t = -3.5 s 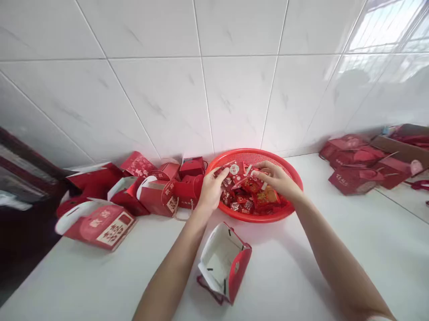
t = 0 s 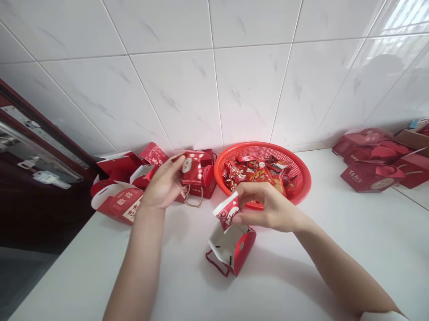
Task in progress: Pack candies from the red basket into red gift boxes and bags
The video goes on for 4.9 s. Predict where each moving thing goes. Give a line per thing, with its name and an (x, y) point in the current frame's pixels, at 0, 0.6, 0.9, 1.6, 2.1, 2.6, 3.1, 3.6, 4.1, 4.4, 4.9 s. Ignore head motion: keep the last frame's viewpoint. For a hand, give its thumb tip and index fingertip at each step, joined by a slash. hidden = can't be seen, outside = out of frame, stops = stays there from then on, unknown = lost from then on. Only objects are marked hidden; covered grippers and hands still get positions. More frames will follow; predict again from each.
red and white candy packet: (227, 210) (232, 223) (234, 225) (237, 229) hidden hidden hidden hidden hidden hidden hidden
red candy packet with round white label: (190, 168) (203, 293) (208, 289) (203, 289) (224, 218) (233, 224) (222, 229) (229, 240) (224, 249) stops
red polka-dot candy packet: (197, 160) (226, 255) (227, 257) (223, 258) (222, 197) (206, 200) (207, 202) (209, 203) (213, 207) (219, 210) (231, 221)
dark red wrapped candies: hidden (201, 236) (207, 238) (206, 242) (202, 198) (188, 193) (192, 194) (193, 195) (197, 197) (203, 200) (193, 205)
left hand: (185, 157)/(188, 154) (217, 264)/(221, 242) (226, 264)/(227, 248) (221, 265)/(223, 254) (225, 198)/(219, 192) (211, 188)/(207, 185) (212, 189)/(209, 187) (214, 191)/(210, 189) (217, 193)/(215, 192) (223, 197)/(220, 195) (207, 185)/(206, 193)
right hand: (232, 222)/(236, 214) (230, 231)/(234, 230) (236, 230)/(236, 234) (244, 222)/(246, 233) (223, 223)/(222, 189) (236, 227)/(230, 220) (228, 227)/(231, 229) (236, 234)/(238, 243) (231, 222)/(232, 228) (225, 208)/(234, 199) (240, 216)/(231, 215)

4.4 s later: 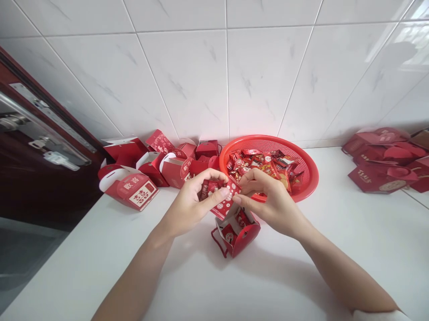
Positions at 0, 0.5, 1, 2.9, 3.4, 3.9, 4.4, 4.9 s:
red gift box with cord handles: (237, 233) (237, 233) (237, 233) (231, 235) (238, 232) (242, 230) (245, 230) (234, 232)
red polka-dot candy packet: (226, 199) (236, 211) (234, 225) hidden hidden hidden hidden (235, 222)
dark red wrapped candies: (210, 188) (200, 192) (209, 199) (235, 235) hidden hidden hidden (231, 234)
left hand: (231, 186)/(227, 184) (214, 173)/(212, 182) (220, 182)/(219, 190) (222, 250)/(235, 224) (227, 260)/(238, 230) (228, 259)/(234, 233) (228, 260)/(235, 228) (217, 255)/(217, 240)
right hand: (232, 198)/(241, 189) (246, 207)/(237, 205) (240, 207)/(236, 213) (248, 230)/(241, 243) (251, 237)/(246, 240) (254, 237)/(245, 239) (261, 231)/(258, 238) (268, 242)/(245, 224)

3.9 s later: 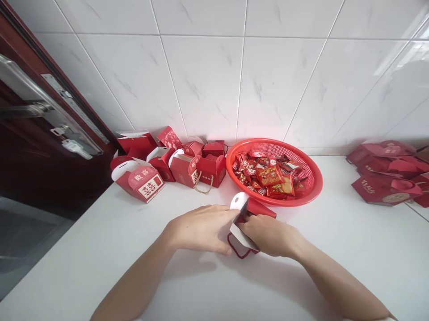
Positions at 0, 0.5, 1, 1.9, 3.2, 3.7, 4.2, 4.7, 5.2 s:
red gift box with cord handles: (245, 227) (248, 227) (238, 228) (239, 226) (239, 226) (240, 228) (241, 232) (246, 234) (251, 236)
left hand: (231, 253)/(237, 230) (230, 255)/(238, 225) (221, 248)/(220, 235) (227, 225)/(227, 230) (226, 221)/(224, 216) (229, 227)/(230, 216) unknown
right hand: (256, 236)/(247, 238) (263, 231)/(260, 237) (270, 241)/(248, 222) (255, 231)/(270, 234) (264, 229)/(262, 220) (260, 237)/(256, 232) (262, 237)/(255, 232) (266, 236)/(254, 231) (267, 234)/(263, 232)

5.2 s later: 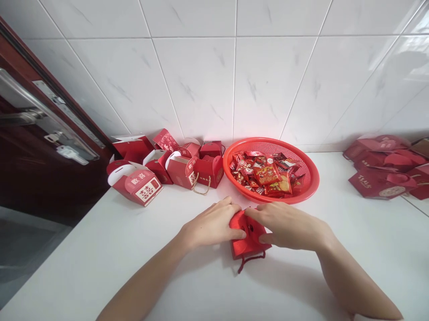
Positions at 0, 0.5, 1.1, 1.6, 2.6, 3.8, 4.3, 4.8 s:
red gift box with cord handles: (249, 235) (248, 238) (317, 227) (328, 203) (350, 181) (359, 182) stops
red gift box with double-happiness label: (137, 184) (137, 184) (137, 184) (137, 184) (137, 184) (140, 187) (141, 193) (142, 200)
left hand: (241, 233)/(236, 228) (246, 235)/(236, 225) (261, 246)/(254, 236) (258, 245)/(253, 236) (251, 244)/(250, 235) (153, 157)/(155, 154) unknown
right hand: (265, 233)/(261, 231) (240, 264)/(249, 237) (321, 230)/(328, 223) (340, 210)/(323, 185) (352, 185)/(347, 171) outside/(157, 312) unknown

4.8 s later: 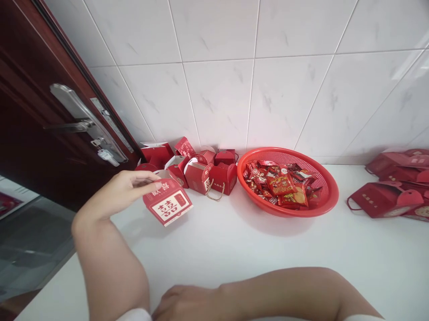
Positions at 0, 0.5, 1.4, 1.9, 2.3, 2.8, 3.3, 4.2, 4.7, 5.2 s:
red gift box with double-happiness label: (167, 200) (237, 221) (244, 231) (241, 230) (240, 235) (243, 237) (245, 237) (253, 240) (254, 235) (251, 235)
left hand: (170, 185)/(166, 184) (230, 215)/(234, 229) (248, 222)/(250, 230) (233, 227)/(234, 209) (231, 246)/(236, 215) (231, 256)/(239, 212) (240, 261)/(241, 214) (253, 264)/(253, 220) (255, 237)/(257, 215) (233, 189)/(232, 197)
right hand: outside (245, 194)/(243, 194) (263, 214)/(256, 208) (266, 214)/(254, 217) (268, 221)/(253, 212) (271, 222)/(252, 207) (275, 223)/(255, 209) (276, 220)/(264, 210) (299, 178)/(293, 175) (289, 186)/(284, 178)

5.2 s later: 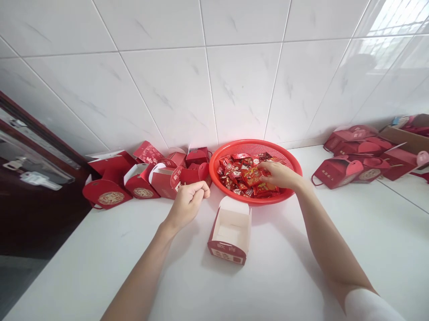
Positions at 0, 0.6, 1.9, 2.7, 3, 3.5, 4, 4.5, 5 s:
red and gold snack packet: (253, 177) (253, 177) (263, 159) (267, 155) hidden hidden hidden hidden hidden
dark red candy with gold print: hidden hidden hidden hidden hidden (246, 159) (234, 160) (231, 161) (230, 159)
left hand: (203, 192)/(203, 201) (220, 175)/(223, 179) (232, 176)/(234, 183) (232, 176)/(235, 184) (232, 176)/(235, 183) (233, 176)/(235, 184) (228, 160)/(228, 155) (231, 164)/(226, 153) (232, 161)/(225, 155)
right hand: (261, 177)/(257, 170) (257, 177)/(256, 175) (271, 157)/(270, 155) (272, 156)/(272, 149) (259, 158)/(252, 157) (249, 165)/(246, 158) (237, 166)/(230, 154) (236, 162)/(234, 153) (243, 156)/(238, 154)

